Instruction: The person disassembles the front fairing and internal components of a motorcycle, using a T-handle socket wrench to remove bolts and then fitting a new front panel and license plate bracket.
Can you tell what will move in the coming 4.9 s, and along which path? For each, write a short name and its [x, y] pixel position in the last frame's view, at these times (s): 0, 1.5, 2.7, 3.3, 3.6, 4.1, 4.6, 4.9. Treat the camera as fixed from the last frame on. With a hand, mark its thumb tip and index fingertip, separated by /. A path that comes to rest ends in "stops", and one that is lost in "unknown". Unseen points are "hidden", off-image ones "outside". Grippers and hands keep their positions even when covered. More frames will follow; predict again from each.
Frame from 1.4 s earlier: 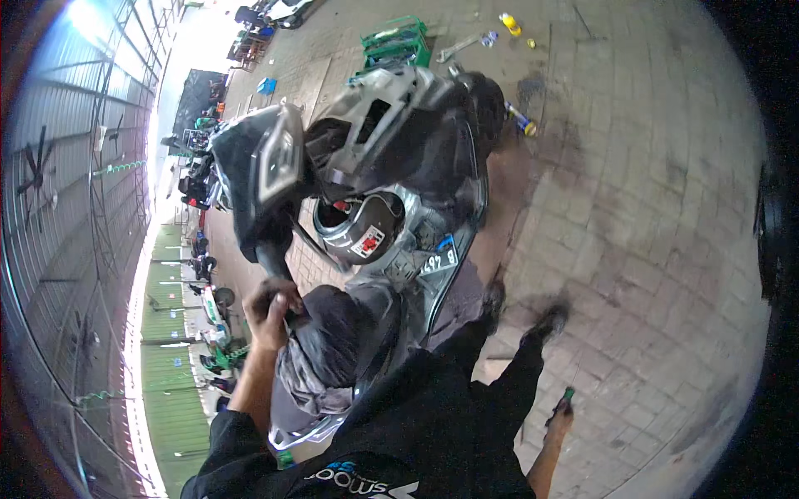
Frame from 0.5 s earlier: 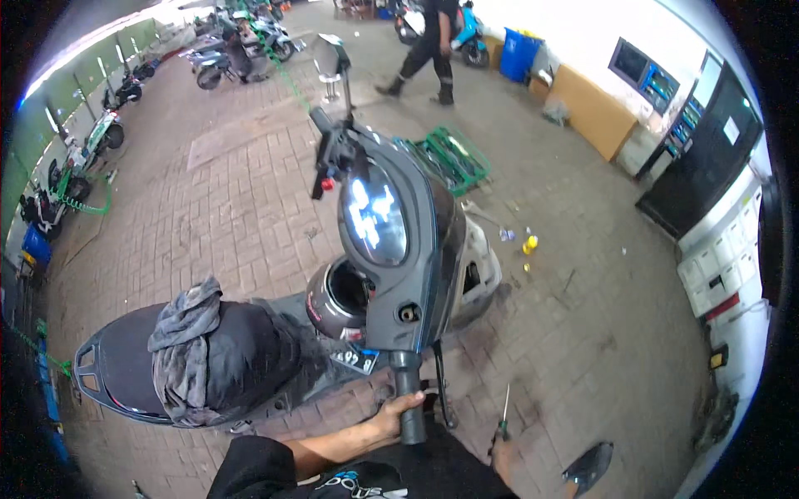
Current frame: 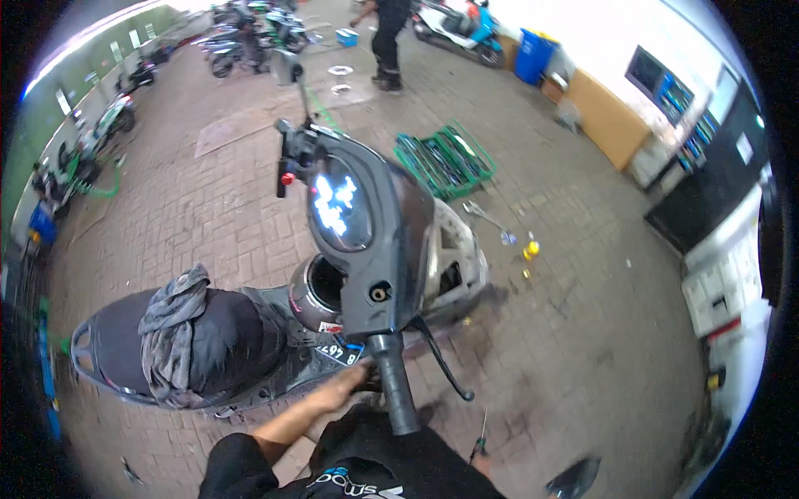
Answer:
scooter handlebar assembly with display: [365, 225] [387, 243] [413, 245] [366, 200] [371, 191] [348, 171] [371, 181] [383, 229]
green-handled screwdriver: [482, 439] [444, 459] [447, 459] [452, 435] [462, 478] stops
left hand: [360, 369]/[378, 362] [288, 169]/[308, 143] [317, 138]/[304, 105] [405, 327]/[430, 327] [485, 270]/[489, 268] [506, 206]/[509, 200] [501, 268]/[504, 267] [358, 411]/[361, 368]
right hand: [476, 445]/[477, 456] [437, 462]/[432, 471] [435, 462]/[437, 470] [448, 448]/[457, 449] [455, 483]/[460, 487] [461, 484]/[462, 490] [460, 493]/[462, 498] [463, 485]/[466, 489]

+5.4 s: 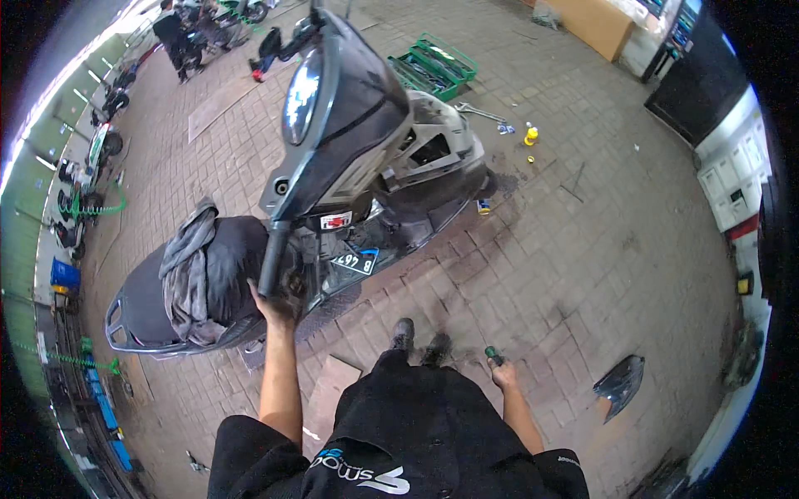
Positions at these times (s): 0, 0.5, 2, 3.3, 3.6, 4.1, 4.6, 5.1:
scooter handlebar assembly with display: [337, 119] [332, 98] stops
green-handled screwdriver: [493, 356] [518, 357] [557, 151] [483, 101] [483, 106] [466, 122] stops
T-handle socket wrench: hidden hidden [398, 170] [398, 170] [398, 170] [398, 170] [398, 170] [398, 153]
left hand: [245, 277]/[278, 260] [357, 318]/[356, 322] [500, 172]/[496, 181] [367, 199]/[360, 205] [379, 199]/[377, 204] [366, 182]/[358, 193] [398, 166]/[394, 166] [399, 158]/[397, 158]
right hand: [488, 358]/[498, 359] [516, 356]/[516, 368] [556, 147]/[558, 150] [489, 96]/[486, 96] [488, 102]/[489, 101] [471, 113]/[466, 112] [473, 120]/[468, 120] [478, 111]/[471, 104]

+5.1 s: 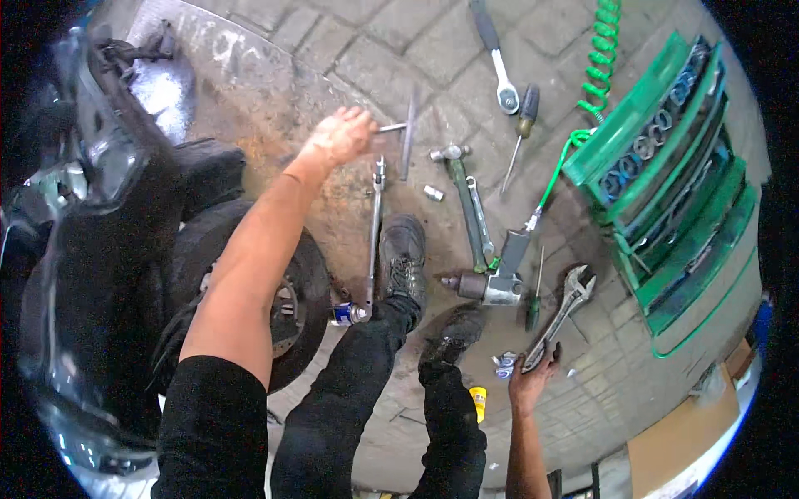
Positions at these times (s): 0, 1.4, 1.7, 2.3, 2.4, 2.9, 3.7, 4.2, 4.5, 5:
T-handle socket wrench: [385, 128] hidden hidden hidden [106, 488] hidden hidden hidden hidden hidden

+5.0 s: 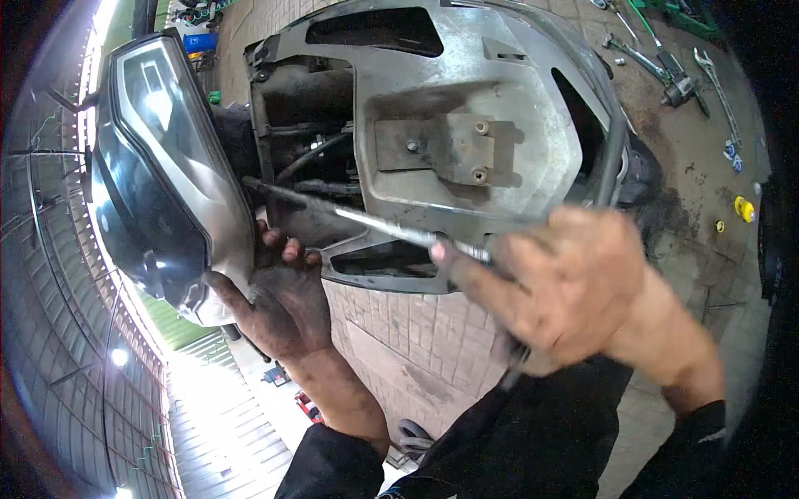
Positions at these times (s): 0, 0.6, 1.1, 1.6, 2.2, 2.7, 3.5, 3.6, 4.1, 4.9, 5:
scooter handlebar assembly with display: [169, 181] [162, 214] [186, 215] [160, 205] [163, 210] stops
T-handle socket wrench: [393, 230] [380, 137] [305, 71] [394, 171] [360, 205] [331, 10] outside [288, 11] outside [306, 38] [311, 13]
left hand: [207, 279]/[254, 224] [279, 266]/[225, 304] [222, 206]/[155, 280] [224, 192]/[155, 250] [219, 186]/[144, 241] [329, 54]/[299, 16] outside outside outside outside outside
right hand: [480, 308]/[447, 241] [580, 199]/[462, 131] [550, 84]/outside [514, 212]/[457, 104] [423, 364]/[367, 105] unknown

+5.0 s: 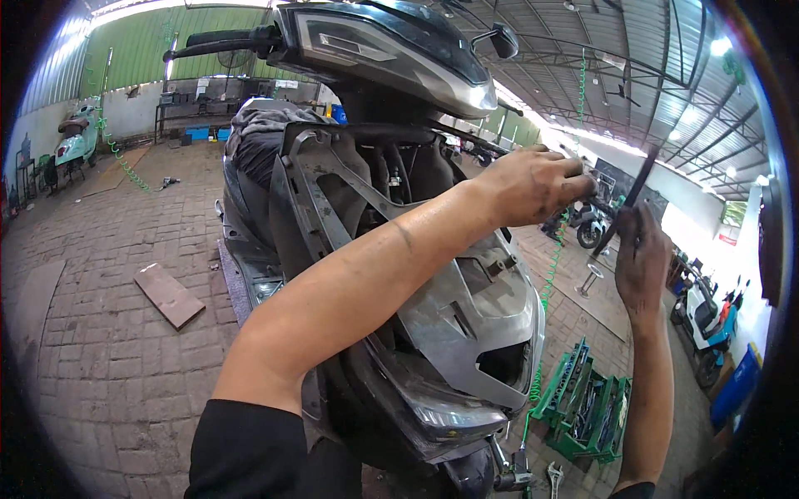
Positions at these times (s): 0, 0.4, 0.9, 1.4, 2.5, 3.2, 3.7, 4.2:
right hand: [624, 214]/[626, 213] [620, 229]/[629, 207] [618, 220]/[631, 201] [624, 204]/[632, 199] [629, 205]/[609, 243] [626, 189]/[606, 234] [616, 223]/[620, 204] [612, 198]/[612, 219]

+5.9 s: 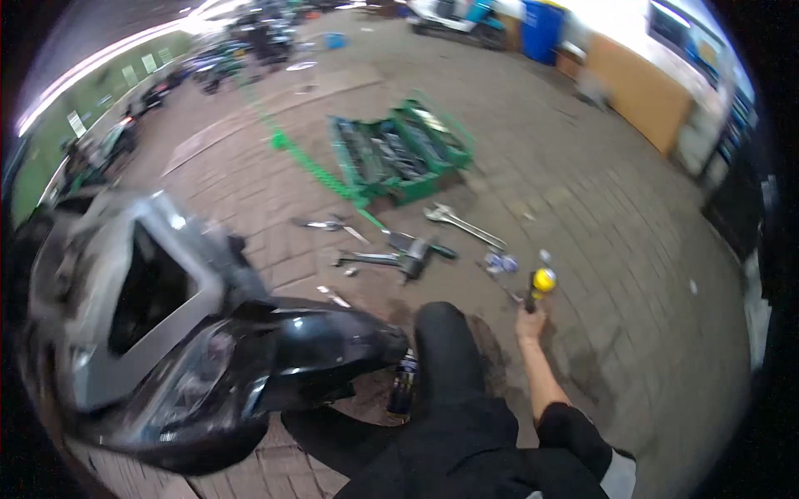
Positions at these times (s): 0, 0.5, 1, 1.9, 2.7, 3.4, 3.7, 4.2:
T-handle socket wrench: [506, 286] [501, 351] [501, 351] [501, 351] [501, 351] [501, 351] [501, 351] hidden
right hand: [525, 298]/[529, 298] [517, 379]/[524, 373] [551, 441]/[554, 433] unknown

